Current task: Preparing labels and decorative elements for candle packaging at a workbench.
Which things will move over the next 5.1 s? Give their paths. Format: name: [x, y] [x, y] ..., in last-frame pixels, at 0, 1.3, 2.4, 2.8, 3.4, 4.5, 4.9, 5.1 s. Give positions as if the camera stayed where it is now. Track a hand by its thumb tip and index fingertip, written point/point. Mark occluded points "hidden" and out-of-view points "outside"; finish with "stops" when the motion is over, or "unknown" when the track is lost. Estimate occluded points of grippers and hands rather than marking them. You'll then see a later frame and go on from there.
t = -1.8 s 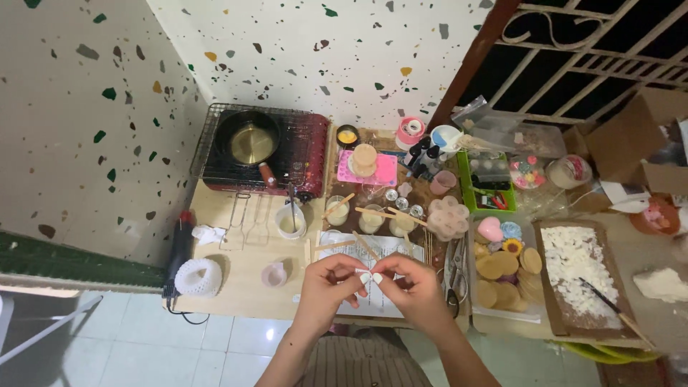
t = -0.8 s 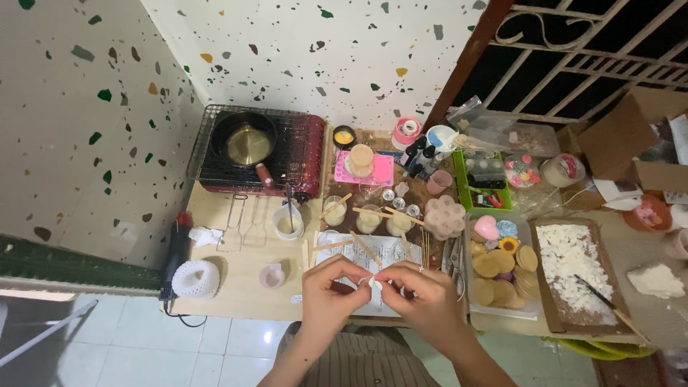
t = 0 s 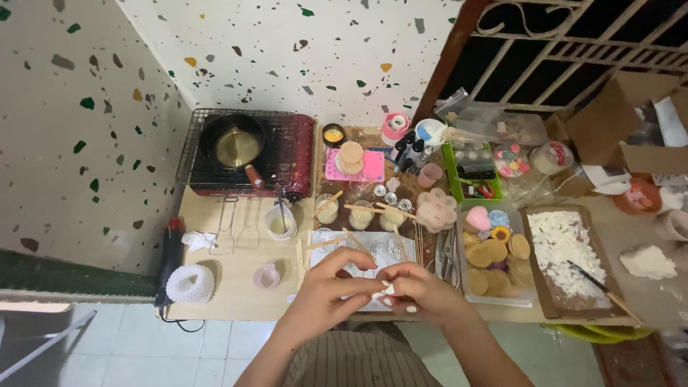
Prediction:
clear glass jar with wooden wick holder: [396, 248] [396, 248] [393, 244] [394, 245] [474, 244] [466, 250] stops
small white label sticker: [383, 290] [417, 270] [469, 292] [471, 287] [509, 250] [483, 252] [487, 254] [473, 256]
left hand: [368, 300]/[379, 287] [391, 262]/[392, 257] [389, 264]/[397, 227] [394, 266]/[398, 234] [431, 240]/[462, 213] [424, 253]/[459, 220] stops
right hand: [393, 289]/[383, 284] [418, 274]/[420, 265] [477, 295]/[479, 292] [479, 291]/[482, 287] [520, 255]/[516, 249] [491, 255]/[502, 247] [473, 260]/[492, 228] [478, 255]/[488, 229]

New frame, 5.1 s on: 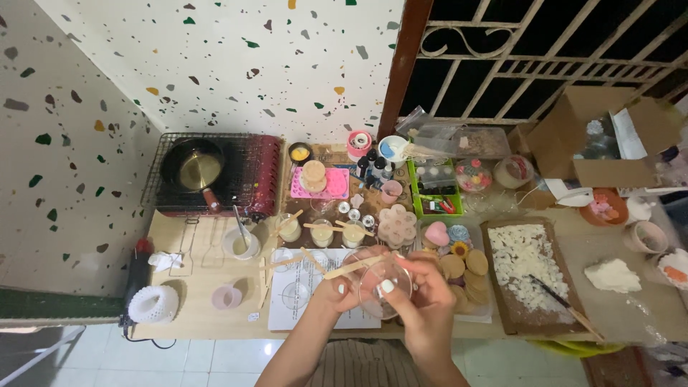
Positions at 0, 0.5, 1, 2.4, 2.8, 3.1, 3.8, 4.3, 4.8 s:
clear glass jar with wooden wick holder: [382, 284] [402, 267] [355, 270] stops
small white label sticker: hidden hidden hidden hidden hidden [257, 320] [273, 295] [306, 301] [313, 310]
left hand: [343, 288]/[385, 250] [393, 287]/[390, 247] [356, 284]/[350, 260] [233, 319]/[227, 314] [255, 324]/[245, 320] [255, 321]/[249, 319] [268, 299]/[274, 297] [299, 303]/[298, 300] [303, 309]/[305, 302]
right hand: [386, 287]/[398, 260] [442, 252]/[429, 245] [428, 294]/[431, 276] [356, 271]/[359, 266] [386, 274]/[388, 266] [399, 278]/[401, 269] [321, 300]/[318, 289] [314, 304]/[313, 297] [322, 308]/[317, 309]

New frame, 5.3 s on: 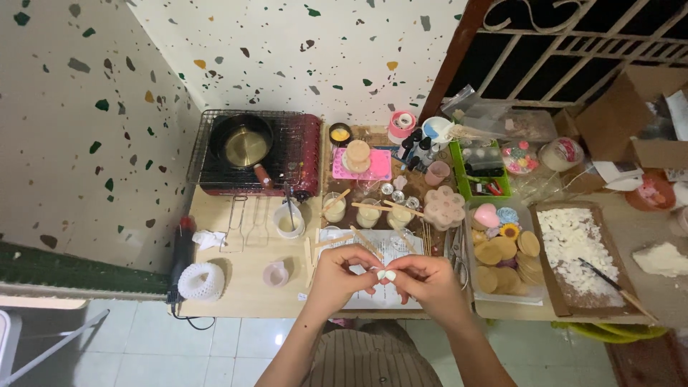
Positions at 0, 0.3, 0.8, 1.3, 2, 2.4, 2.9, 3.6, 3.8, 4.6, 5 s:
clear glass jar with wooden wick holder: [364, 241] [364, 241] [364, 241] [364, 241] [364, 241] [364, 241] [364, 241] [364, 243] [362, 243] [377, 215] [421, 233]
small white label sticker: [386, 273] [384, 274] [400, 277] [416, 294] [420, 291] [389, 282] [412, 286] [458, 284] [462, 283] [470, 254] [460, 239]
left hand: [378, 273]/[380, 267] [375, 276]/[380, 268] [392, 279]/[391, 271] [404, 298]/[410, 291] [365, 265]/[366, 259] [384, 285]/[383, 281] [367, 259]/[369, 254] [361, 260]/[364, 224] [362, 263]/[361, 225] [373, 234]/[367, 212] [385, 221]/[426, 214]
right hand: [392, 275]/[386, 272] [388, 276]/[384, 273] [402, 280]/[399, 277] [422, 292]/[413, 291] [417, 281]/[418, 286] [395, 288]/[392, 281] [411, 289]/[410, 284] [466, 287]/[468, 283] [470, 287]/[472, 283] [480, 259]/[479, 254] [476, 240]/[474, 230]

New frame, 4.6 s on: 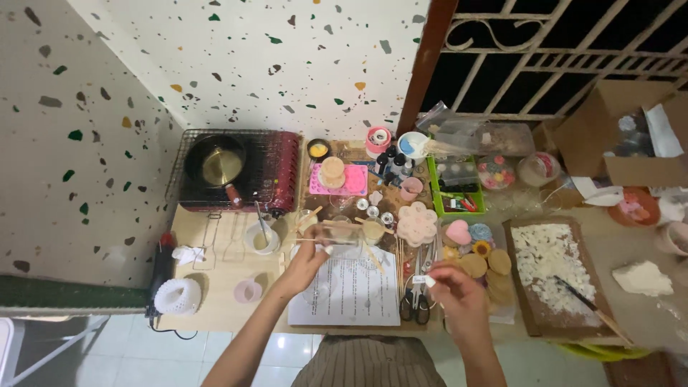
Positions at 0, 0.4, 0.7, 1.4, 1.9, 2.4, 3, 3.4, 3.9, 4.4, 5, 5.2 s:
clear glass jar with wooden wick holder: [338, 235] [359, 264] [365, 269] [375, 278] [378, 283] [341, 247] [339, 267] [342, 271] [347, 276] [348, 282] [336, 281] [336, 281]
small white label sticker: [420, 279] [387, 273] [371, 275] [377, 280] [381, 288] hidden hidden hidden hidden hidden hidden hidden
left hand: [332, 256]/[328, 233] [319, 253]/[367, 242] [327, 255]/[366, 237] [334, 260]/[383, 252] [340, 264]/[386, 257] [346, 263]/[331, 234] [333, 282]/[345, 251] [333, 286]/[346, 257] [338, 290]/[347, 261] [339, 299]/[351, 267] [301, 269]/[296, 251] [260, 296]/[258, 295]
right hand: [430, 285]/[429, 279] [403, 275]/[402, 264] [385, 277]/[386, 272] [388, 285]/[398, 268] [389, 280]/[394, 257] [452, 276]/[449, 259] [459, 307]/[459, 293] [444, 306]/[449, 294] [366, 275]/[384, 250] [371, 280]/[389, 257] [415, 319]/[420, 313] [412, 319]/[414, 315]

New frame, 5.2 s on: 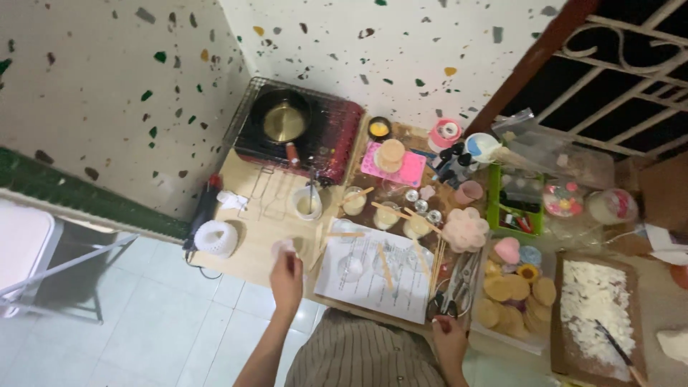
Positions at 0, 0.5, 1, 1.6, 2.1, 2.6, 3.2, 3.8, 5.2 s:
small white label sticker: hidden hidden [309, 274] [370, 280] [382, 281] [383, 294] [380, 299] [381, 300] [432, 291]
left hand: [298, 259]/[296, 257] [305, 279]/[298, 273] [306, 273]/[301, 273] [364, 273]/[363, 267] [372, 281]/[378, 274] [370, 291]/[376, 285] [369, 299]/[374, 293] [368, 299]/[377, 292] [377, 273]/[380, 271]
right hand: [435, 321]/[437, 317] [409, 321]/[409, 316] [390, 310]/[390, 305] [374, 286]/[375, 282] [390, 285]/[387, 279] [390, 293]/[383, 295] [386, 301]/[383, 299] [387, 304]/[388, 299] [427, 291]/[433, 285]

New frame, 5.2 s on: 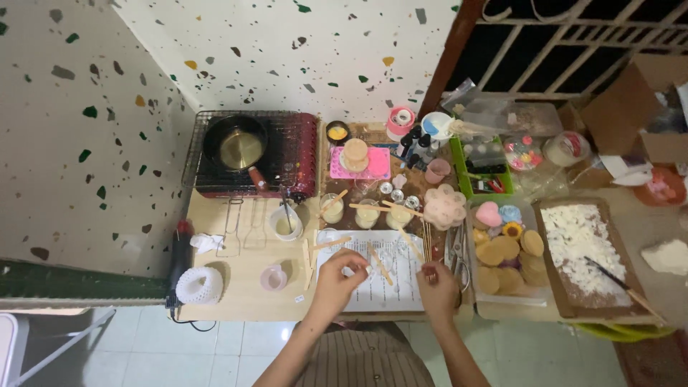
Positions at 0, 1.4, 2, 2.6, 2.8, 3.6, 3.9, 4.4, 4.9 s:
clear glass jar with wooden wick holder: [332, 244] [332, 244] [328, 237] [350, 252] [353, 253] [358, 260] [329, 239] [334, 231] [341, 235]
small white label sticker: [424, 273] [444, 296] [431, 285] [373, 255] [369, 261] [374, 263] hidden hidden hidden
left hand: [366, 270]/[368, 267] [343, 255]/[323, 221] [335, 246]/[313, 222] [323, 235]/[362, 229] [325, 237]/[367, 234] [330, 242]/[368, 233] [316, 234]/[320, 213] [343, 242]/[324, 218] [346, 247]/[329, 219]
right hand: [419, 274]/[423, 267] [453, 303]/[456, 297] [436, 290]/[438, 287] [385, 260]/[388, 255] [380, 264]/[383, 261] [367, 268]/[379, 234] [419, 235]/[407, 221] [463, 272]/[462, 261] [464, 291]/[466, 278]

